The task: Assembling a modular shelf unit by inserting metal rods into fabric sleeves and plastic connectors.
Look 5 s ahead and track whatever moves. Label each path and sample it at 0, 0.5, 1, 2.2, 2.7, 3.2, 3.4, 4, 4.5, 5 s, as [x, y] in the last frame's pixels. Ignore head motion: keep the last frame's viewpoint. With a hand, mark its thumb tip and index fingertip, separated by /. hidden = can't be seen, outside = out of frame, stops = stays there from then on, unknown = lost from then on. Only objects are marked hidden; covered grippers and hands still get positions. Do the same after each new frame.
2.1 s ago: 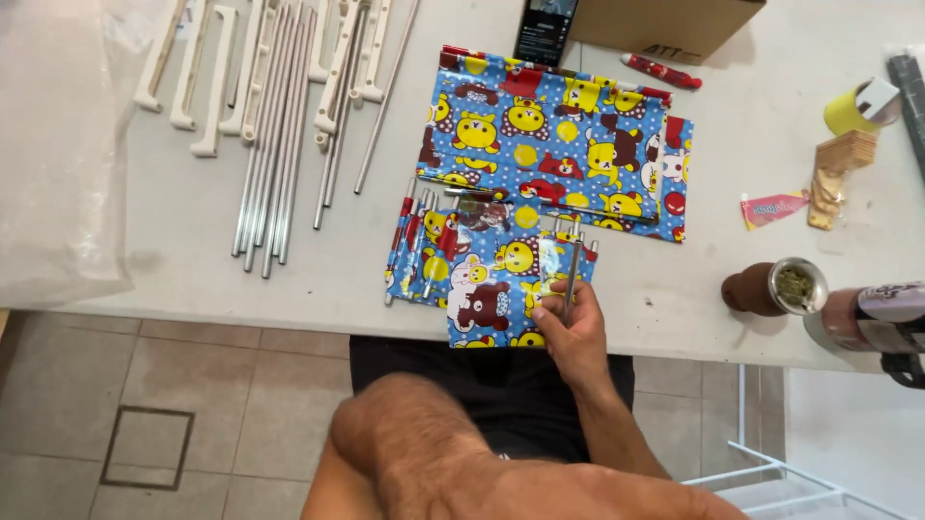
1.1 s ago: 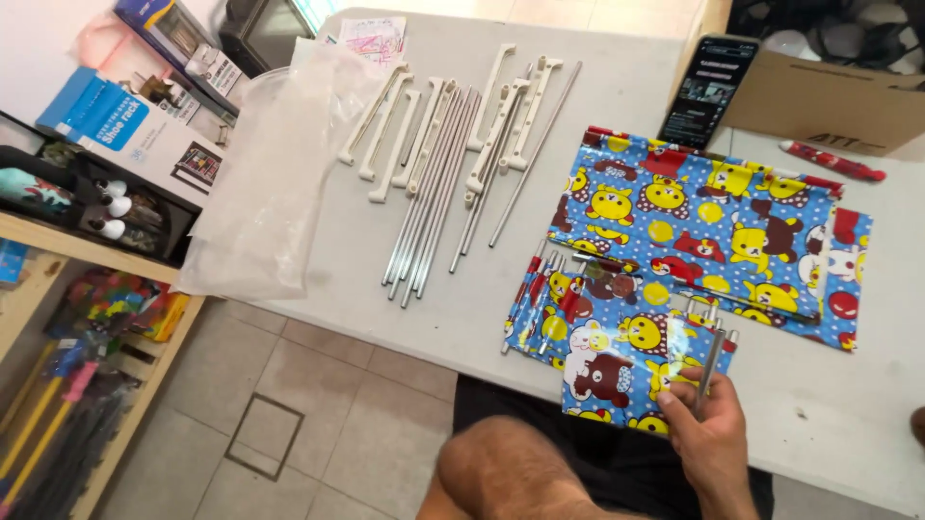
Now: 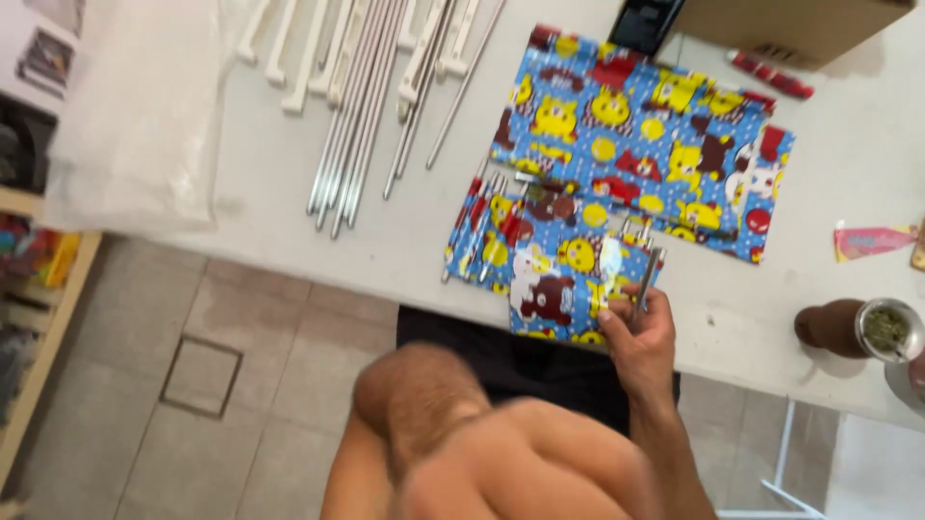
short metal rod: [646, 287] [660, 296] [656, 292] [589, 317] [570, 317] [581, 325] [594, 306] [594, 323] [593, 330] [585, 332]
small blue cartoon-print fabric panel: [561, 272] [543, 267] [540, 270] [546, 263] stops
left hand: outside [544, 361]/[549, 349] [527, 358]/[545, 330] [542, 336]/[542, 316] [544, 335]/[547, 316] [551, 329]/[555, 321] [547, 310]/[545, 307] [551, 307]/[553, 304] [558, 312]/[557, 306] [570, 328]/[567, 317]
right hand: [604, 315]/[627, 290] [627, 320]/[640, 301] [623, 315]/[634, 296] [573, 347]/[573, 313] [555, 332]/[552, 321] [561, 335]/[561, 326] [597, 323]/[584, 310] [617, 339]/[605, 329] [618, 343]/[609, 335] [621, 344]/[613, 332]

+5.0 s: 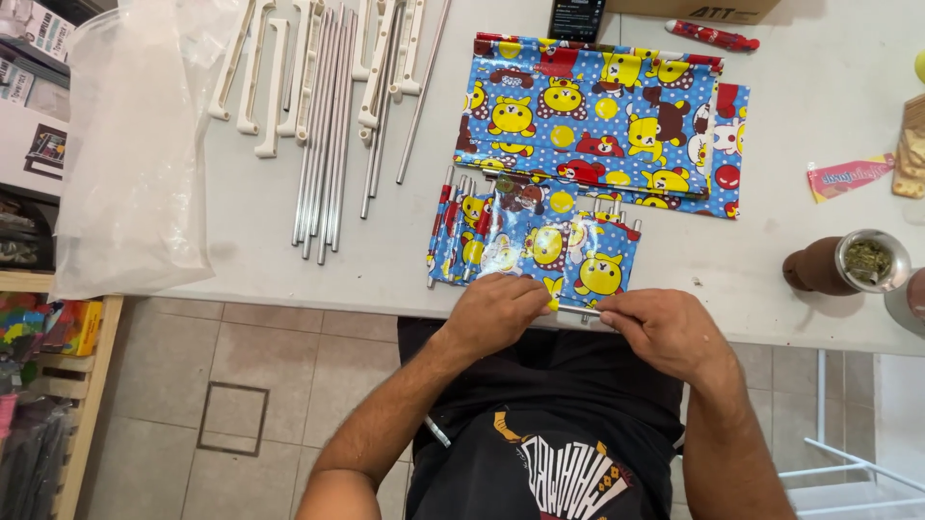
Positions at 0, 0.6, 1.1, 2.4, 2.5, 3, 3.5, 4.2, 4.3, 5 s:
short metal rod: [569, 308] [568, 303] [586, 273] [652, 272] [658, 247] [629, 258] stops
small blue cartoon-print fabric panel: [525, 244] [532, 243] [543, 237] [570, 247] [570, 245] [552, 248] [545, 248] stops
left hand: [554, 306]/[550, 296] [543, 303]/[547, 297] [554, 288]/[566, 273] [500, 219]/[488, 210] [490, 233]/[471, 225] [473, 251]/[457, 234] [461, 259]/[453, 234] [464, 258]/[456, 232] stops
right hand: [605, 313]/[597, 303] [593, 315]/[588, 294] [615, 289]/[616, 293] [628, 274]/[630, 264] [636, 260]/[643, 241] [609, 266]/[647, 239] [621, 253]/[647, 234] [615, 258]/[630, 249] stops

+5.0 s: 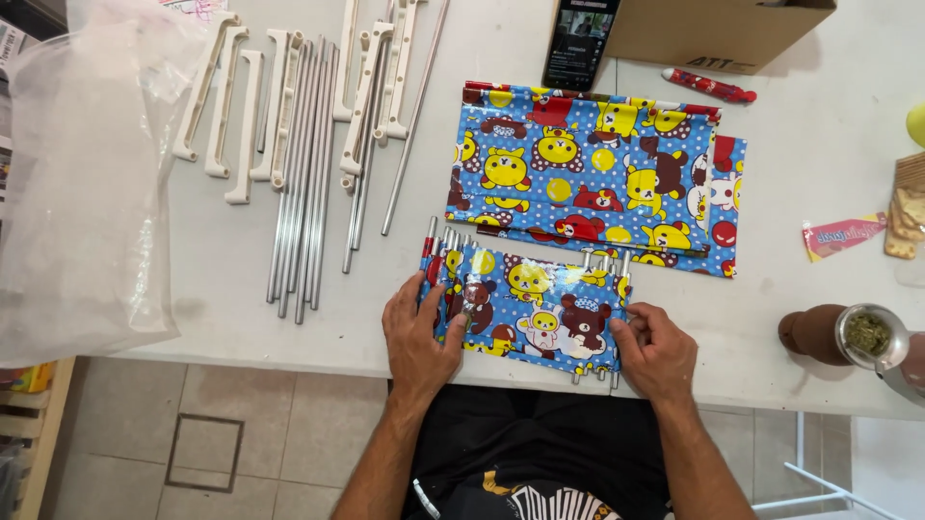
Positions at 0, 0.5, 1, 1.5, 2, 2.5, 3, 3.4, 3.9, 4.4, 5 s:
short metal rod: [264, 116] [264, 116] [264, 116] [264, 116] [264, 116] [264, 116] [264, 116] [261, 96] [273, 85] [281, 86] [292, 86]
left hand: [461, 317]/[444, 291] [460, 317]/[442, 290] [458, 317]/[440, 291] [445, 318]/[430, 293] [419, 322]/[407, 299] [303, 202]/[279, 178] [270, 154]/[280, 153] [238, 133]/[257, 117] [257, 120]/[259, 116] [272, 98]/[267, 98] [272, 118]/[283, 127]

